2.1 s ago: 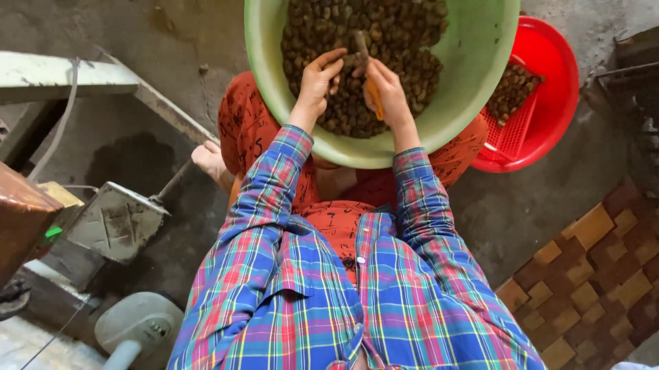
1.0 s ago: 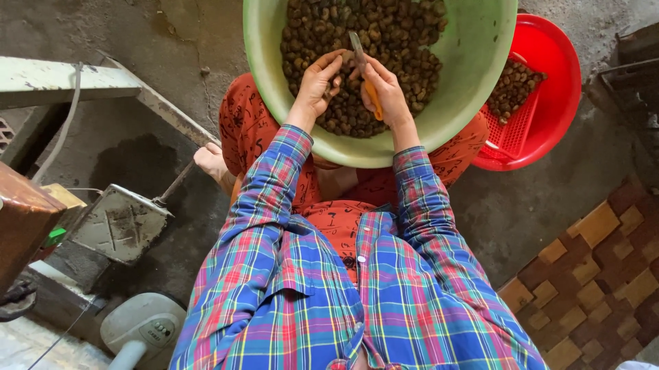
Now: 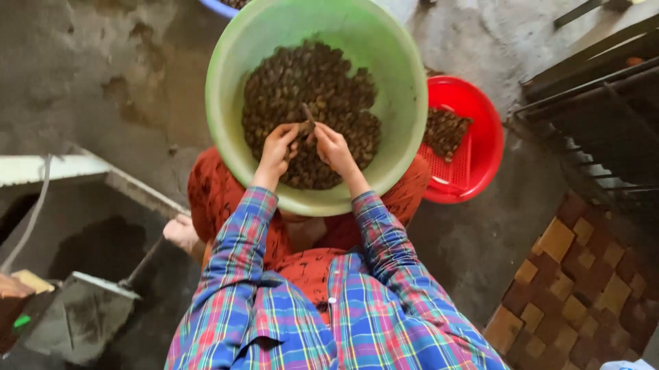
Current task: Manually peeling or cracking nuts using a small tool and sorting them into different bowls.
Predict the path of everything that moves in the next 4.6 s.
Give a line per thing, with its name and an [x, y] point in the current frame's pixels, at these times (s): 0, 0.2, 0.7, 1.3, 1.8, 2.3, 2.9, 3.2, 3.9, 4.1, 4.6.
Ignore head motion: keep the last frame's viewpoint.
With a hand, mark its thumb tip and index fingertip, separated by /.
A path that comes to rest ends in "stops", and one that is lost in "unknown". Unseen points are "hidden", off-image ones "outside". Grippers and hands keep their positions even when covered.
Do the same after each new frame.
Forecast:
small knife with orange handle: [315, 128] [307, 133] [321, 131] [328, 132] [335, 133] [329, 139] [327, 140] [327, 138] stops
handful of brown nuts: [291, 145] [291, 146] [292, 142] [295, 136] [306, 149] [299, 145] [302, 144] [301, 144] [300, 141] [302, 141] [303, 135]
left hand: [296, 127]/[296, 128] [294, 128]/[294, 129] [293, 122]/[295, 121] [292, 111]/[296, 121] [318, 133]/[318, 127] [306, 125]/[304, 123] [309, 124]/[304, 125] [308, 124]/[304, 125] [308, 121]/[304, 123] [308, 121]/[304, 123] [307, 117]/[305, 118]
right hand: [317, 128]/[310, 116] [309, 134]/[304, 121] [319, 132]/[320, 125] [319, 144]/[322, 136] [321, 129]/[324, 126] [328, 126]/[317, 121] [328, 127]/[318, 119] [328, 126]/[317, 118] [327, 126]/[318, 116] [328, 125]/[319, 117] [329, 123]/[320, 110]

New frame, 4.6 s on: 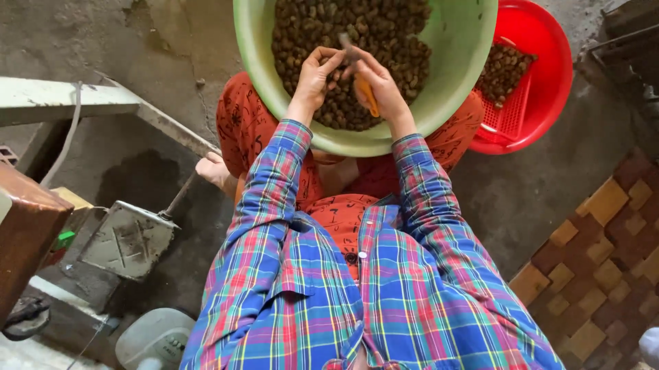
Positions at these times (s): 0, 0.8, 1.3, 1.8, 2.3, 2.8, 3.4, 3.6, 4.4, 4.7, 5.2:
small knife with orange handle: [359, 75] [358, 77] [357, 79] [364, 70] [353, 78] [358, 68] [363, 57] [351, 73] [341, 55] [337, 91] [360, 89]
handful of brown nuts: [333, 77] [330, 79] [329, 81] [328, 77] [328, 81] [304, 72] [333, 82] [329, 78] [423, 69] [499, 111] hidden
left hand: [339, 55]/[336, 56] [340, 61]/[338, 52] [338, 61]/[336, 54] [331, 54]/[335, 47] [331, 58]/[337, 58] [293, 52]/[299, 49] [343, 64]/[347, 62] [336, 62]/[337, 61] [442, 44]/[439, 51] [481, 40]/[467, 6] [331, 92]/[338, 86]
right hand: [364, 62]/[354, 46] [364, 63]/[349, 52] [361, 64]/[351, 50] [367, 57]/[354, 49] [355, 68]/[345, 53] [351, 78]/[343, 65] [352, 51]/[350, 56] [351, 51]/[343, 54] [360, 63]/[359, 59] [350, 68]/[356, 58] [366, 68]/[356, 71]

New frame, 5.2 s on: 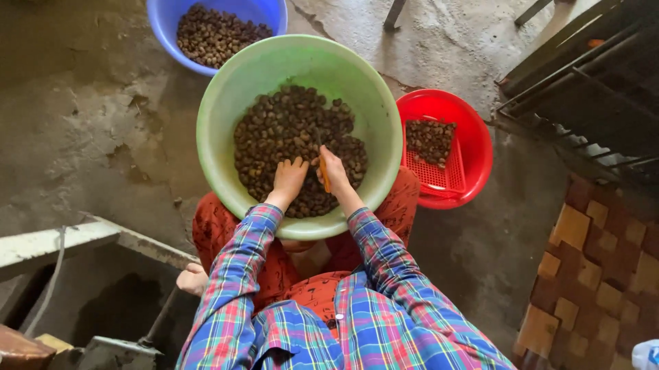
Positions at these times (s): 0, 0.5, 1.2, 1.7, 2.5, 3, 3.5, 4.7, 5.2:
small knife with orange handle: [322, 162] [311, 169] [305, 165] [311, 164] [311, 173] [306, 159] [303, 164] [303, 156] [316, 145]
handful of brown nuts: hidden [295, 168] [295, 163] [297, 163] [295, 160] [294, 160] [289, 153] [293, 156] [287, 151]
left hand: [300, 169]/[304, 162] [296, 161]/[297, 153] [297, 160]/[293, 151] [294, 160]/[295, 151] [293, 159]/[293, 149] [291, 154]/[290, 146] [286, 153]/[286, 141] [291, 148]/[296, 142] [285, 145]/[292, 144]
right hand: [323, 146]/[316, 148] [309, 157]/[305, 149] [307, 162]/[303, 154] [312, 158]/[306, 152] [308, 158]/[303, 148] [310, 150]/[301, 151] [301, 151]/[294, 140] [304, 149]/[296, 140] [314, 131]/[306, 135]

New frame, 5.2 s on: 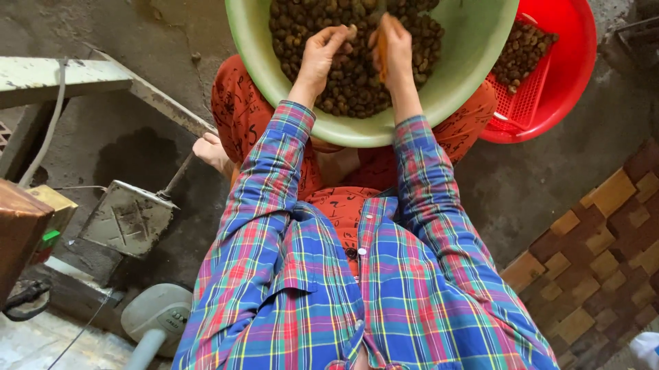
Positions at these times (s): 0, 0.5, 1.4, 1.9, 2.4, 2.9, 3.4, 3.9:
small knife with orange handle: [382, 41] [376, 14] [364, 49] [360, 48] [355, 65] [366, 50] [372, 48] [358, 37]
handful of brown nuts: [344, 41] [334, 42] [342, 54] [337, 55] [332, 64] [343, 56] [340, 59] [338, 57]
left hand: [343, 32]/[351, 33] [328, 27]/[336, 30] [349, 44]/[349, 37] [342, 39]/[341, 32] [335, 43]/[336, 37] [348, 39]/[351, 33] [346, 38]/[348, 34] [343, 38]/[345, 26]
right hand: [386, 19]/[373, 23] [361, 20]/[366, 17] [367, 39]/[358, 31] [369, 38]/[359, 31] [356, 51]/[355, 33] [369, 41]/[361, 29] [373, 39]/[361, 39] [360, 45]/[357, 25]

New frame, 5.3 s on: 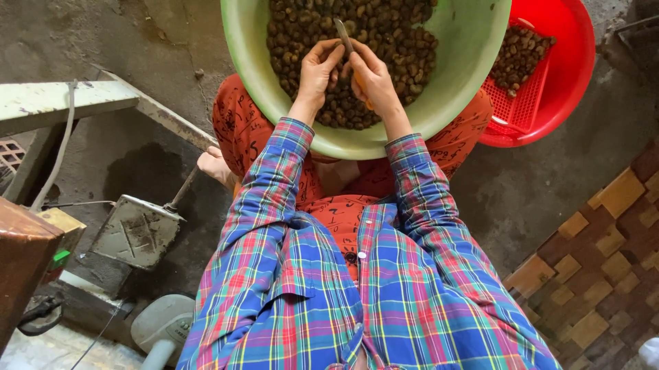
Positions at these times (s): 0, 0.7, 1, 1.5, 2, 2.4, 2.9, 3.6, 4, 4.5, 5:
small knife with orange handle: [353, 64] [349, 48] [371, 81] [375, 55] [356, 82] [358, 71] [359, 68] [356, 70] [358, 70] [357, 59] [349, 68]
handful of brown nuts: [335, 70] [331, 67] [321, 63] [327, 78] [332, 88] [334, 84] [333, 73] [332, 73] [334, 73] [330, 71] [324, 70]
left hand: [339, 49]/[341, 46] [334, 44]/[340, 45] [316, 38]/[328, 30] [325, 54]/[328, 59] [339, 68]/[340, 66] [340, 64]/[340, 60] [336, 53]/[341, 45] [334, 53]/[337, 40] [337, 55]/[342, 46] [332, 50]/[337, 43] [326, 47]/[328, 38]
right hand: [356, 55]/[349, 38] [361, 50]/[353, 39] [367, 87]/[366, 75] [368, 73]/[375, 62] [350, 76]/[349, 62] [362, 63]/[352, 76] [361, 59]/[355, 41] [357, 63]/[352, 39] [357, 61]/[352, 40] [361, 59]/[353, 42] [351, 74]/[344, 54]

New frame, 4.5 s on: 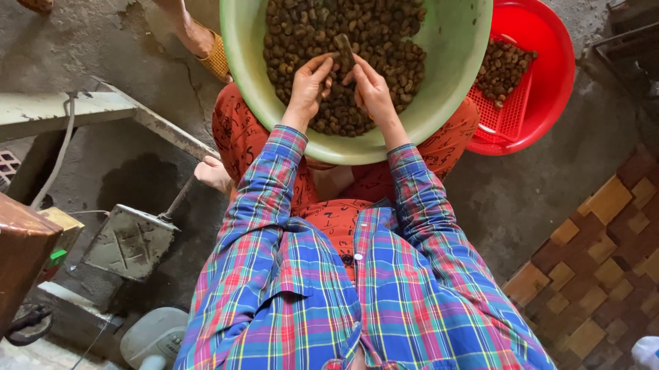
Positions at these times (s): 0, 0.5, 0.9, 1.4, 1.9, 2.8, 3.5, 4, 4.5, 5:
small knife with orange handle: [352, 70] [344, 78] [353, 81] [361, 84] [358, 100] [366, 68] [360, 91] [353, 88] [350, 89] [350, 102]
handful of brown nuts: [326, 81] [321, 80] [319, 79] [447, 71] hidden hidden hidden hidden hidden hidden
single brown nut: hidden hidden hidden hidden hidden [349, 70] [345, 75] [335, 67] [333, 65] [335, 80]
left hand: [329, 61]/[333, 55] [323, 59]/[325, 51] [318, 56]/[322, 50] [450, 44]/[459, 55] unknown
right hand: [356, 69]/[349, 54] [346, 84]/[339, 65] [359, 70]/[356, 57] [366, 87]/[370, 78] [366, 106]/[364, 99] [365, 72]/[358, 73] [360, 81]/[355, 62] [358, 95]/[350, 79] [351, 95]/[344, 78] [350, 102]/[343, 90]

